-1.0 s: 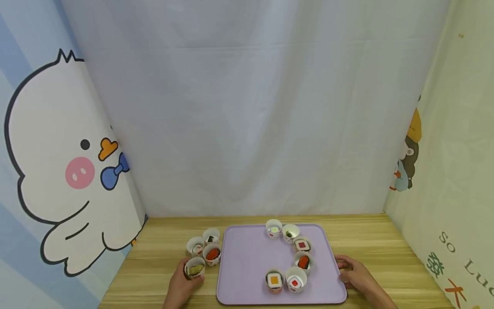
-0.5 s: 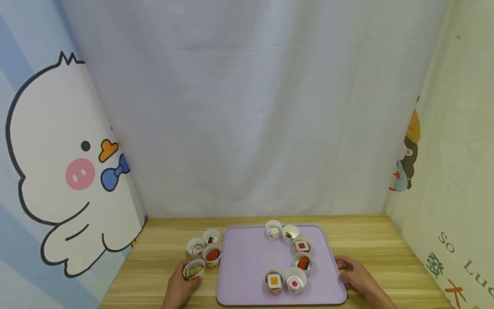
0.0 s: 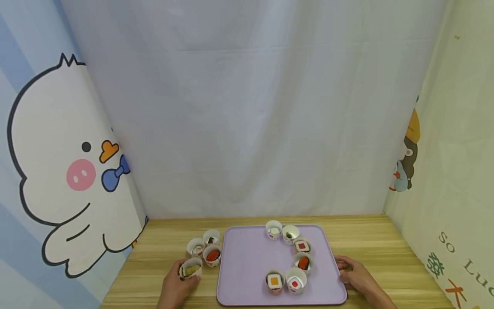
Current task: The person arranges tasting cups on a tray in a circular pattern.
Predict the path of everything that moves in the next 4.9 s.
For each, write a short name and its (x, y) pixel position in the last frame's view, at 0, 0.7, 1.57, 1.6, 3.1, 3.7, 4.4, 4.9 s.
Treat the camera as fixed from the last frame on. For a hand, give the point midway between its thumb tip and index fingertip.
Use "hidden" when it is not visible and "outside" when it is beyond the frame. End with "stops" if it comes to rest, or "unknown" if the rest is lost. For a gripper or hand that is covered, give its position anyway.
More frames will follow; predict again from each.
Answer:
paper cup with yellow sushi: (191, 270) (198, 259) (225, 256) (227, 256) (254, 271) stops
left hand: (195, 261) (200, 252) (227, 249) (229, 249) (253, 265) (255, 266) (245, 251) (228, 239)

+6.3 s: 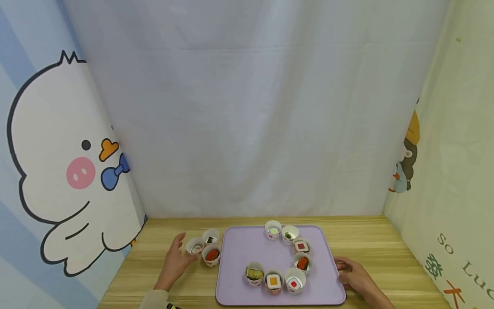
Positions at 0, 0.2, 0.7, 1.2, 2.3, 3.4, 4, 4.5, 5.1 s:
paper cup with white and pink sushi: (196, 248) (196, 248) (195, 247) (194, 247) (193, 236) (229, 238) (241, 245) (242, 253) (243, 257)
left hand: (191, 238) (192, 239) (195, 239) (196, 241) (195, 229) (231, 232) (241, 238) (243, 245) (243, 249)

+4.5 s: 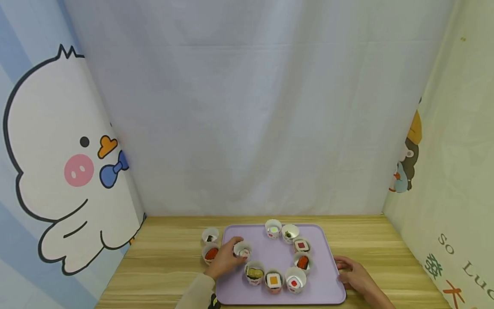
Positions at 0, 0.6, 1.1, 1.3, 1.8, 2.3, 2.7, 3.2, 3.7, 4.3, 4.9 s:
left hand: (243, 243) (243, 248) (241, 250) (239, 249) (232, 243) (216, 233) (203, 231) (199, 237) (204, 244) (212, 246) (213, 246)

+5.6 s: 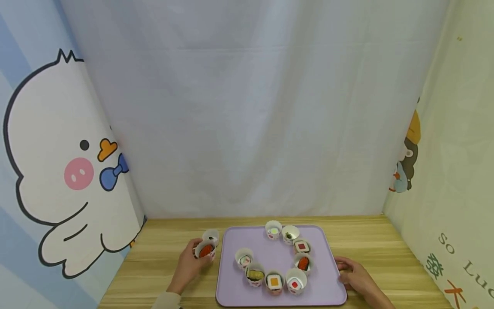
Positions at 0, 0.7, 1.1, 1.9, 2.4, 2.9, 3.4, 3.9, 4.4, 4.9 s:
paper cup with red roe sushi: (205, 251) (219, 236) (231, 231) (250, 233) (251, 240) (251, 243) (249, 244) stops
left hand: (207, 243) (221, 230) (232, 225) (249, 228) (250, 234) (251, 236) (249, 236) (246, 234) (243, 228) (231, 222)

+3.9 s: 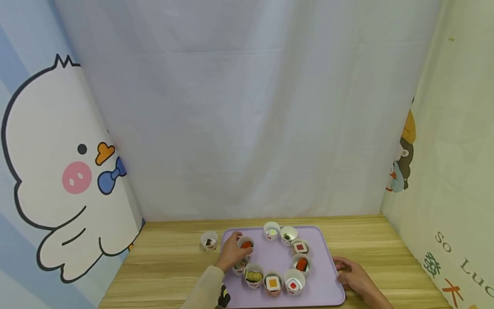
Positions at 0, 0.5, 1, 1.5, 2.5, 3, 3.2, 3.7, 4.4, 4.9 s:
paper cup with dark seaweed sushi: (209, 241) (209, 241) (209, 241) (209, 241) (209, 241) (209, 240) (209, 240) (206, 237) (217, 227) (232, 223)
left hand: (245, 236) (241, 230) (229, 224) (214, 219) (208, 228) (209, 232) (210, 232) (209, 229) (218, 220) (233, 216)

